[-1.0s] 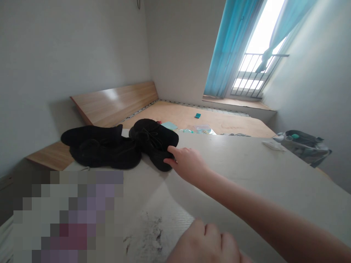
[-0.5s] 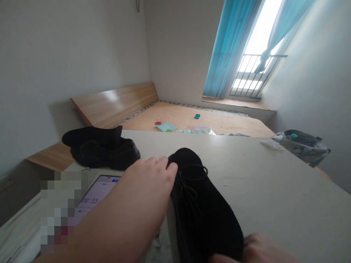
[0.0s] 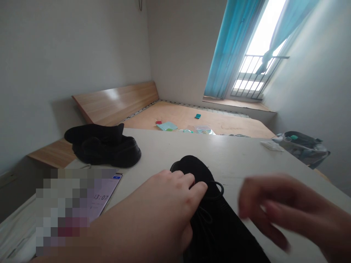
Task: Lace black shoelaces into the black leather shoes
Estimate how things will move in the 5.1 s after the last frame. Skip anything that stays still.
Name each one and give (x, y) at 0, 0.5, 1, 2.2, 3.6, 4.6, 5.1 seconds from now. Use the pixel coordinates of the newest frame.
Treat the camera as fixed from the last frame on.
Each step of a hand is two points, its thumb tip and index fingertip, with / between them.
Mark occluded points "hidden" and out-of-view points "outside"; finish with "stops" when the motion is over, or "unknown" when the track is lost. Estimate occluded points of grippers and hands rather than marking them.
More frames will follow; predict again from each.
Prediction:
black insole: (222, 216) (222, 216) (220, 208) (217, 209) (225, 163) (234, 189) (218, 207)
black shoelace: (207, 205) (220, 198) hidden (171, 165) hidden hidden hidden
left hand: (189, 220)/(201, 201) (188, 193)/(203, 193) unknown

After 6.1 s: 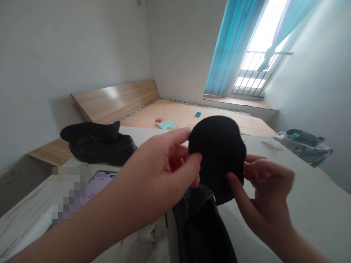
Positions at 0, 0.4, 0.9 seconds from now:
black leather shoe: (199, 219) (199, 219) (208, 218)
black insole: (218, 161) (231, 166) (232, 204)
left hand: (201, 156)/(206, 164) (214, 167)/(229, 149) (192, 213)/(198, 195)
right hand: (231, 177)/(242, 167) (222, 186)/(232, 185) (221, 178)/(232, 197)

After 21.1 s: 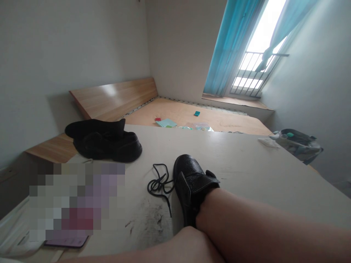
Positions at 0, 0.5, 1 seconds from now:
black shoelace: (161, 185) (161, 185) (168, 209)

